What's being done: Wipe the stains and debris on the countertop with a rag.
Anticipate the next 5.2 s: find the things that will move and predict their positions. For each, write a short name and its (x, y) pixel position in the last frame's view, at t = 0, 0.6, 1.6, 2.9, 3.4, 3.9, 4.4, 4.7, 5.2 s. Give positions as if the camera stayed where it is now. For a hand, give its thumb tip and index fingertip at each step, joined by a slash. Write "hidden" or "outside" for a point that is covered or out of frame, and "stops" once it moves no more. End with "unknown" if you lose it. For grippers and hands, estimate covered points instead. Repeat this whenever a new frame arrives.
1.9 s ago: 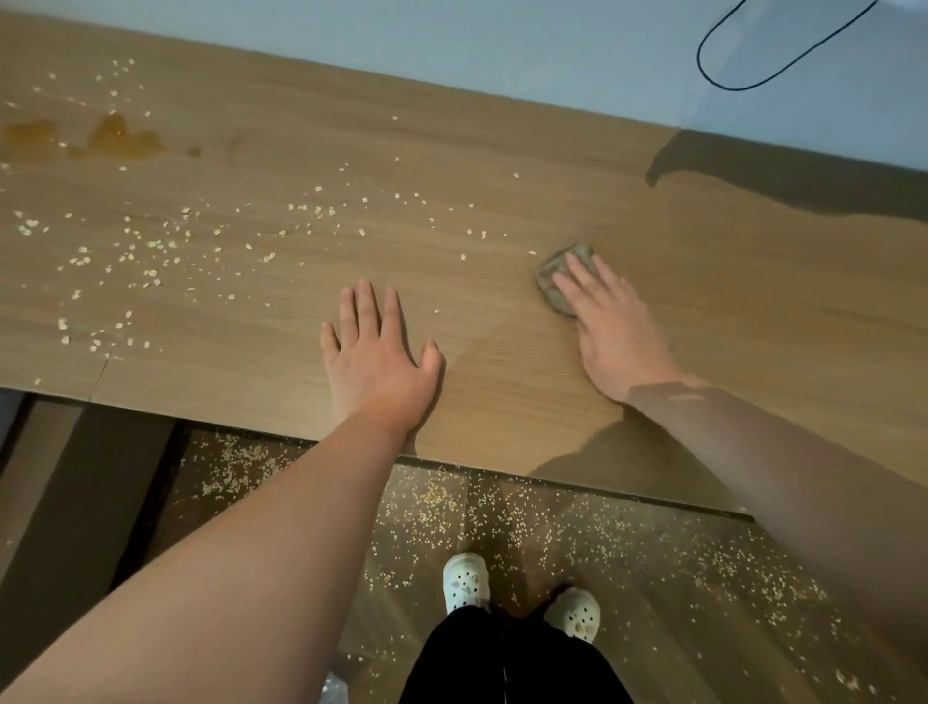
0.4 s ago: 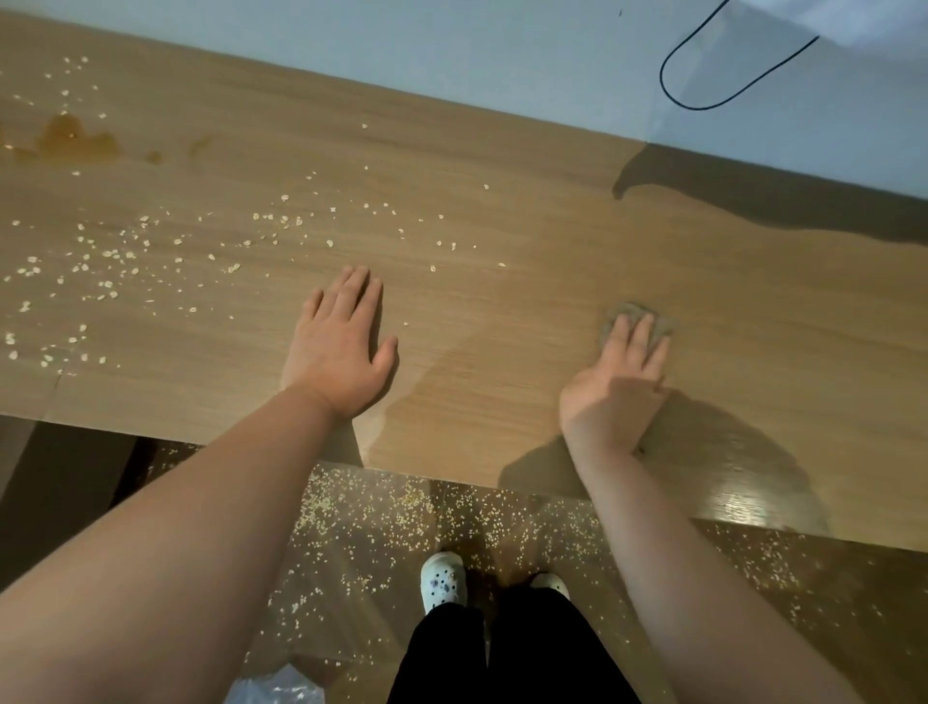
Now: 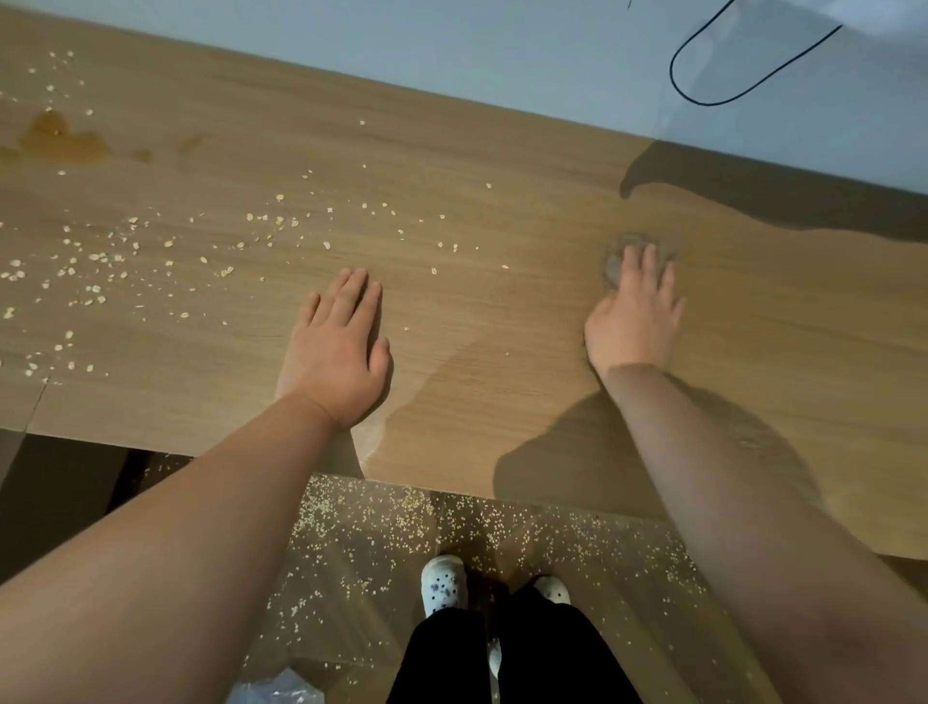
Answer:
gray rag: (638, 267) (593, 162) (535, 154) (609, 321) (502, 347) (429, 291) (449, 260) (512, 157) (485, 182)
left hand: (384, 333)/(372, 277) (384, 333)/(375, 276) (384, 336)/(376, 280) (382, 333)/(375, 275) (323, 358)/(330, 295) (299, 353)/(298, 287) (290, 353)/(294, 285) stops
right hand: (618, 298)/(638, 246) (566, 174)/(588, 147) (548, 175)/(529, 146) (592, 361)/(602, 320) (466, 370)/(508, 322) (413, 324)/(414, 269) (446, 290)/(443, 239) (501, 187)/(509, 139) (495, 211)/(475, 167)

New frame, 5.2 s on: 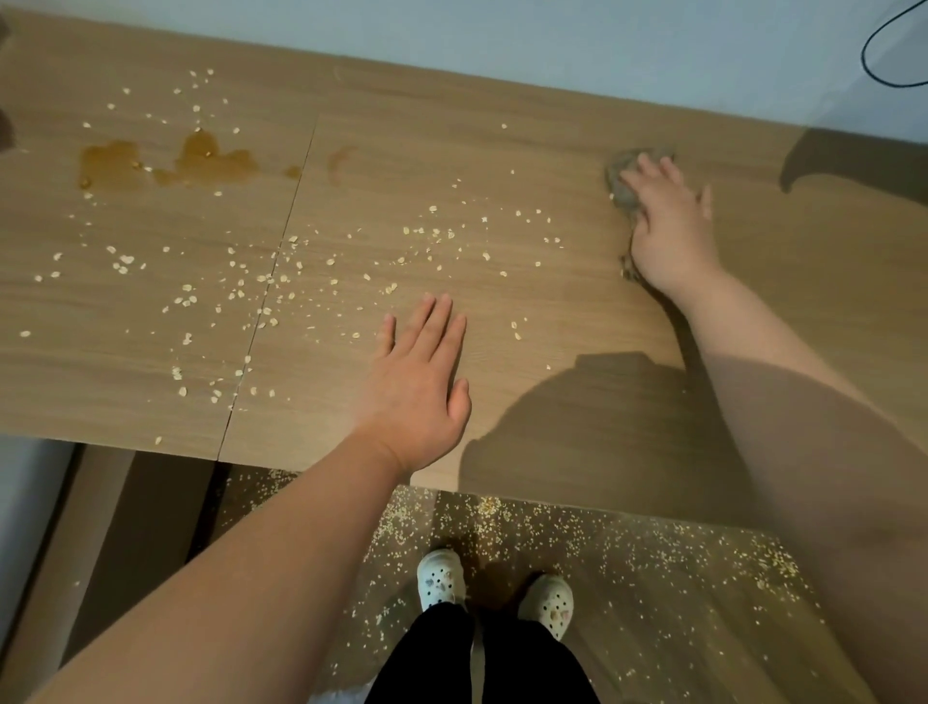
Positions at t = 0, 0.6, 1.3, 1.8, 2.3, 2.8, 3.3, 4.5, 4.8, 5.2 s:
gray rag: (639, 181) (664, 205) (596, 322) (566, 311) (603, 306) (644, 387) (657, 365) (593, 140) (526, 103) (449, 224)
left hand: (467, 370)/(460, 303) (468, 373)/(460, 302) (466, 374)/(463, 304) (379, 386)/(353, 316) (384, 390)/(360, 319) (385, 391)/(362, 321) (383, 390)/(360, 319) (411, 356)/(355, 301) stops
right hand: (651, 213)/(626, 166) (679, 242)/(649, 195) (604, 368)/(581, 309) (544, 358)/(550, 283) (584, 355)/(598, 279) (593, 438)/(640, 363) (611, 406)/(655, 334) (588, 174)/(588, 123) (535, 137)/(514, 90) (489, 245)/(436, 217)

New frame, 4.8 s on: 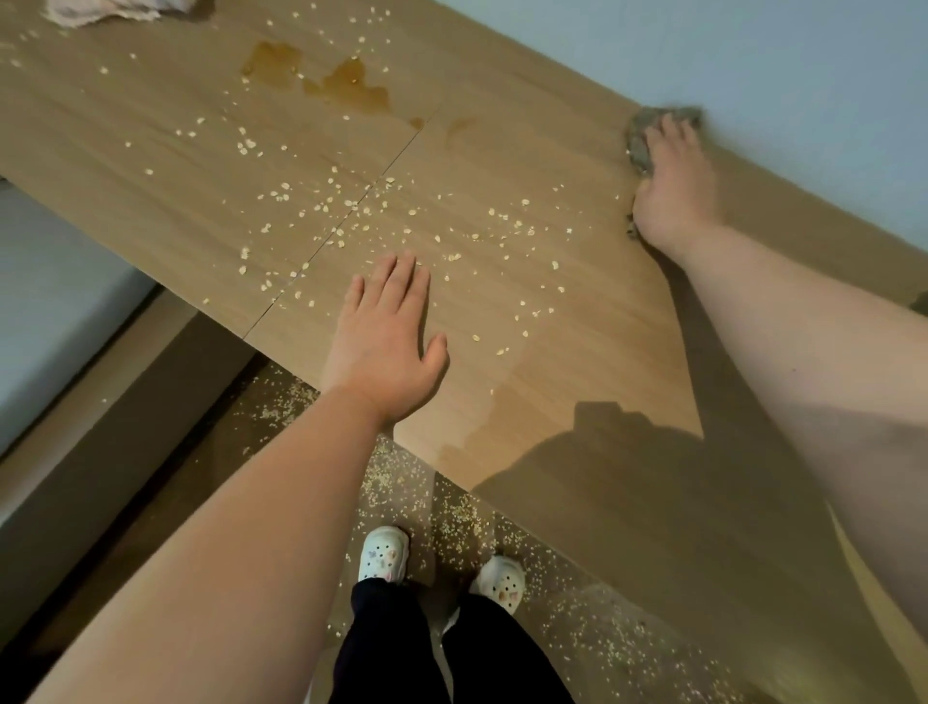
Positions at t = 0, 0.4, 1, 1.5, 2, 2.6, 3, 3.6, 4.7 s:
gray rag: (661, 139) (534, 223) (550, 244) (556, 275) (563, 269) (625, 300) (595, 333) (654, 252) (597, 352)
scattered oat flakes: (400, 221) (402, 224) (398, 229) (408, 231) (405, 230) (409, 240) stops
left hand: (442, 323)/(419, 256) (439, 323)/(420, 257) (437, 320)/(419, 257) (436, 318)/(419, 256) (434, 322)/(420, 258) (434, 320)/(418, 257) (438, 322)/(421, 257) (438, 323)/(422, 256) (241, 227)/(238, 166)
right hand: (655, 175)/(655, 123) (563, 257)/(525, 212) (591, 271)/(542, 237) (594, 310)/(551, 266) (578, 316)/(552, 249) (632, 347)/(624, 279) (609, 388)/(596, 321) (647, 307)/(648, 244) (550, 380)/(610, 325)

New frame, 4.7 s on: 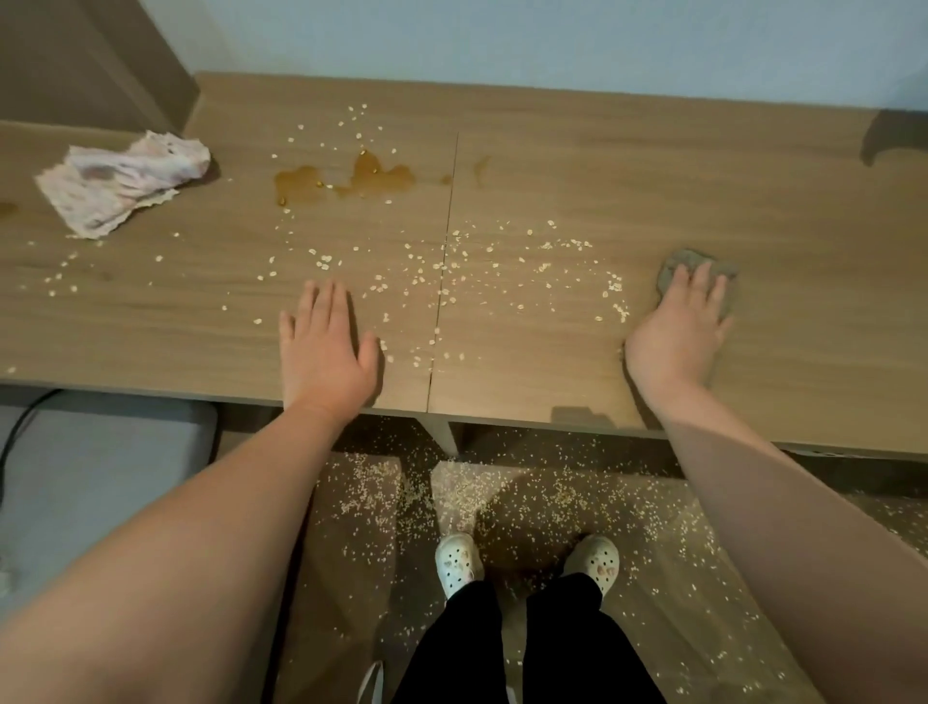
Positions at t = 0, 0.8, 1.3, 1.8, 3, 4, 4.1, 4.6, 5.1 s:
gray rag: (693, 283) (563, 236) (530, 225) (643, 266) (601, 250) (558, 184) (536, 196) (559, 120) (479, 143)
scattered oat flakes: (496, 276) (472, 276) stops
left hand: (369, 326)/(335, 280) (376, 331)/(339, 284) (377, 333)/(341, 286) (375, 335)/(343, 288) (359, 312)/(318, 268) (363, 319)/(332, 272) (363, 316)/(332, 270) (355, 308)/(327, 268) (355, 314)/(330, 270)
right hand: (665, 323)/(691, 260) (572, 274)/(561, 215) (559, 256)/(522, 217) (628, 304)/(634, 247) (582, 284)/(600, 231) (551, 215)/(551, 167) (546, 230)/(530, 181) (558, 153)/(555, 110) (504, 173)/(469, 140)

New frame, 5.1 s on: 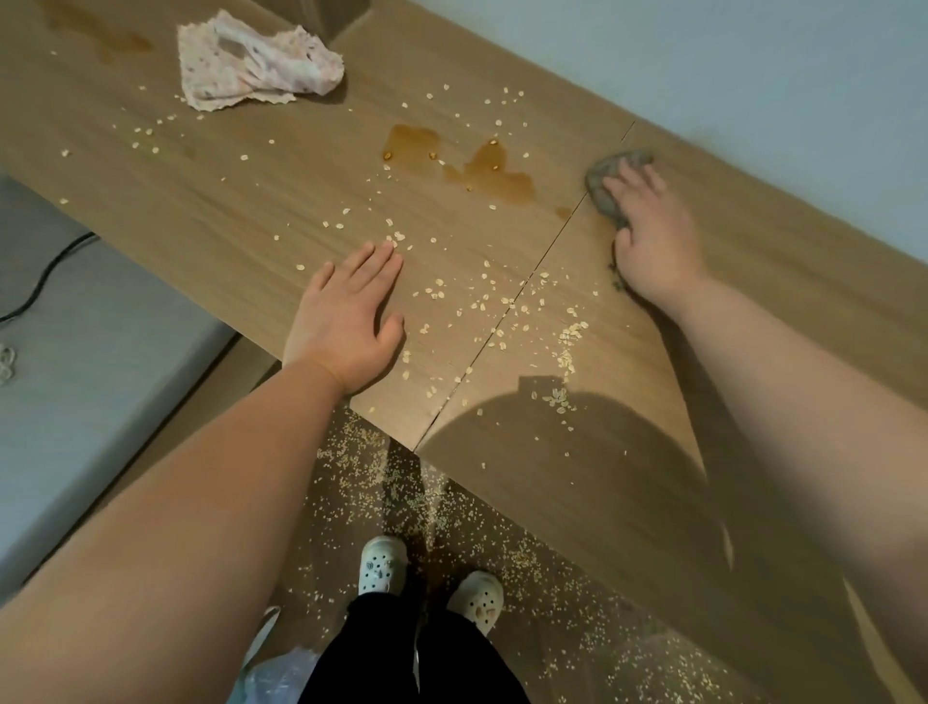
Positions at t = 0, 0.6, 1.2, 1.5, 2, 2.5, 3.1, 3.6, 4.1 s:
gray rag: (619, 187) (541, 281) (659, 245) (612, 300) (713, 393) (578, 296) (454, 416) (571, 451) (556, 423)
scattered oat flakes: (526, 322) (511, 333) (522, 337) (522, 337) (522, 337) (514, 327) (448, 342) (463, 313) (463, 313)
right hand: (629, 231)/(610, 178) (575, 324)/(529, 279) (689, 288)/(652, 238) (638, 348)/(605, 292) (681, 424)/(719, 368) (585, 353)/(569, 291) (463, 480)/(439, 413) (571, 498)/(575, 430) (560, 456)/(573, 390)

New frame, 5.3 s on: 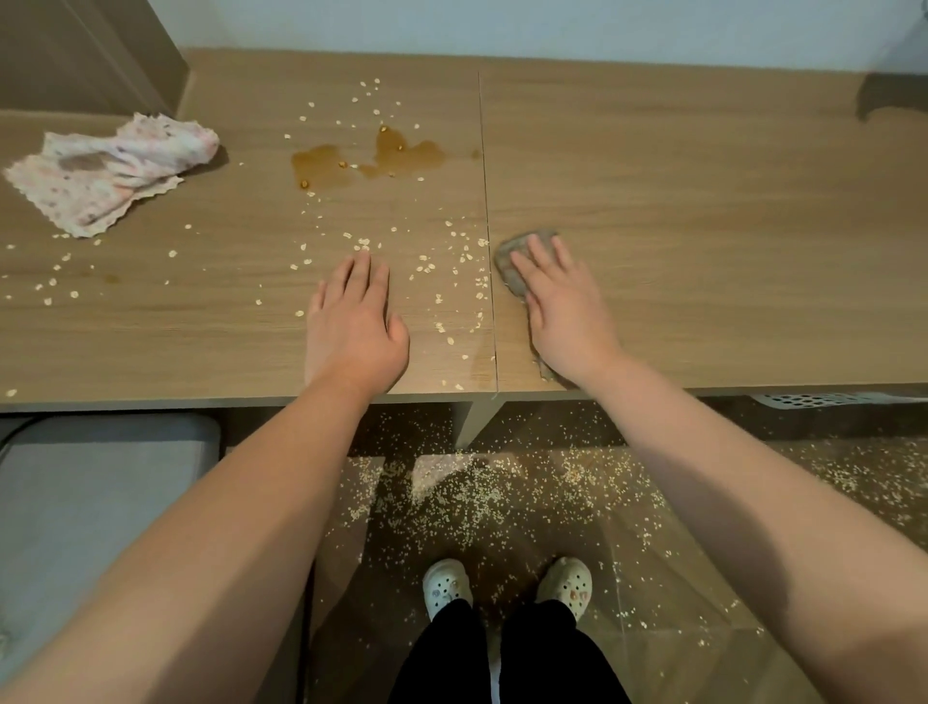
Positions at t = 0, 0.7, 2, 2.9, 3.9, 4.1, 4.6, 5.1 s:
gray rag: (528, 264) (546, 277) (521, 246) (602, 293) (506, 221) (414, 232) (506, 291) (532, 268)
scattered oat flakes: (452, 274) (452, 274) (452, 274) (452, 274) (452, 274) (403, 258) (370, 267) (370, 267)
left hand: (392, 304)/(376, 252) (391, 302)/(375, 252) (388, 304)/(376, 251) (390, 303)/(375, 248) (273, 306)/(249, 254) stops
right hand: (528, 293)/(515, 247) (533, 309)/(534, 250) (532, 277)/(504, 240) (582, 320)/(605, 273) (491, 259)/(508, 202) (423, 262)/(406, 213) (490, 331)/(507, 271) (506, 302)/(536, 246)

